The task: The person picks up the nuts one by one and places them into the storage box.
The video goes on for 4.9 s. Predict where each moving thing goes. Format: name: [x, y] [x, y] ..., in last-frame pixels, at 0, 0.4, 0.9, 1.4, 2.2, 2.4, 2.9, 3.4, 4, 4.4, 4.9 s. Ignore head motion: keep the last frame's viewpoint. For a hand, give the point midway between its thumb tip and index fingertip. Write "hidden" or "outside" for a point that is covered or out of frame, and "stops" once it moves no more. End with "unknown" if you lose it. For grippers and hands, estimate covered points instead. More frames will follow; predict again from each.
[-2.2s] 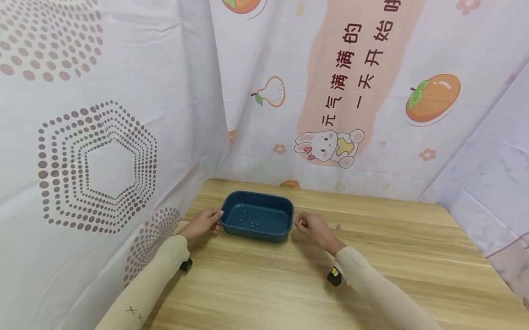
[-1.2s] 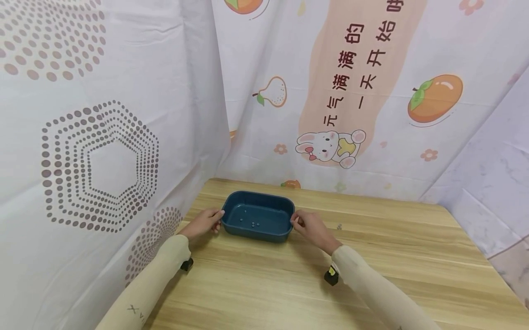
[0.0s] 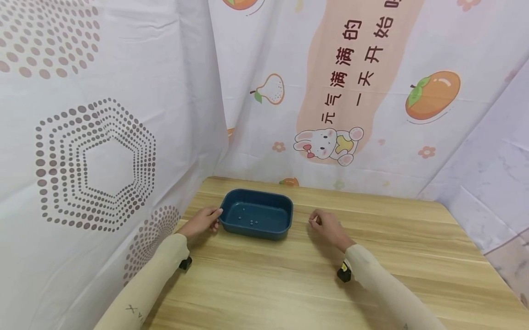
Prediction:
small metal nut: hidden hidden hidden [334, 226] [336, 226] hidden hidden hidden hidden [328, 226] [324, 224]
right hand: [309, 223] [321, 224] [332, 227] [336, 229] [338, 228] [339, 228] [338, 229] [337, 229] [333, 227] [330, 226] [326, 225]

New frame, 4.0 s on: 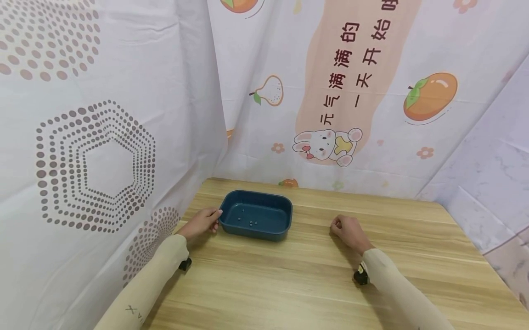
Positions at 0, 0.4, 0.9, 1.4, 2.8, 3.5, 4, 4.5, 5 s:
small metal nut: hidden [327, 227] [323, 224] [317, 224] [295, 223] [290, 222] [288, 221] hidden hidden
right hand: [333, 228] [329, 227] [325, 226] [318, 225] [294, 225] [289, 225] stops

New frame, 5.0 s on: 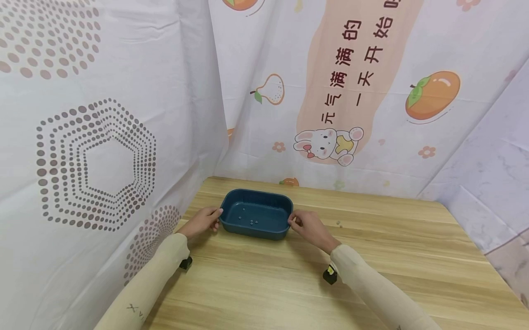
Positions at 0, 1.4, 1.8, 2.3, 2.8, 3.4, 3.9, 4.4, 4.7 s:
right hand: [287, 224] [322, 228] [338, 230] [344, 232] stops

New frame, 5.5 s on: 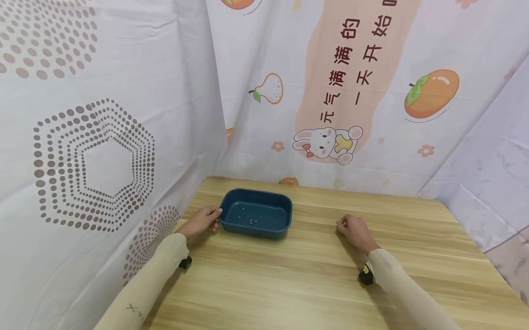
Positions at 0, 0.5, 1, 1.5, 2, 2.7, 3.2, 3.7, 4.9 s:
small metal nut: hidden hidden hidden hidden hidden [318, 219] [313, 218] [304, 216] [293, 214]
right hand: [340, 227] [337, 224] [334, 224] [330, 222] [325, 221] [318, 218] [312, 217] [304, 216] [291, 215]

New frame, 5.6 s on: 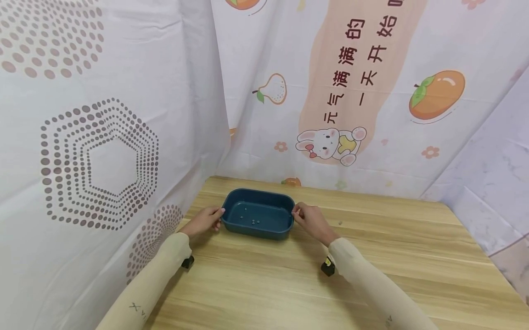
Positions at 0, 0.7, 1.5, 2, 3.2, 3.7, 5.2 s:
small metal nut: [293, 214] [260, 221] stops
right hand: [291, 215] [295, 217] [312, 221] [324, 224] [342, 226] [345, 228] [346, 231]

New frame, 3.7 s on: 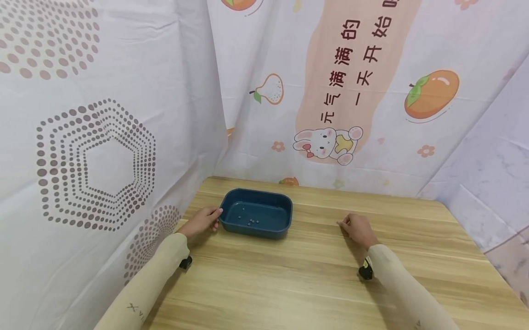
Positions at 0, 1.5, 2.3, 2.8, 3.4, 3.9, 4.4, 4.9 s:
small metal nut: [337, 221] [337, 221] [338, 223] [335, 221] [328, 218] [323, 217] [318, 217] [312, 214]
right hand: [342, 227] [343, 230] [339, 227] [336, 224] [329, 220] [323, 219] [318, 218] [312, 216]

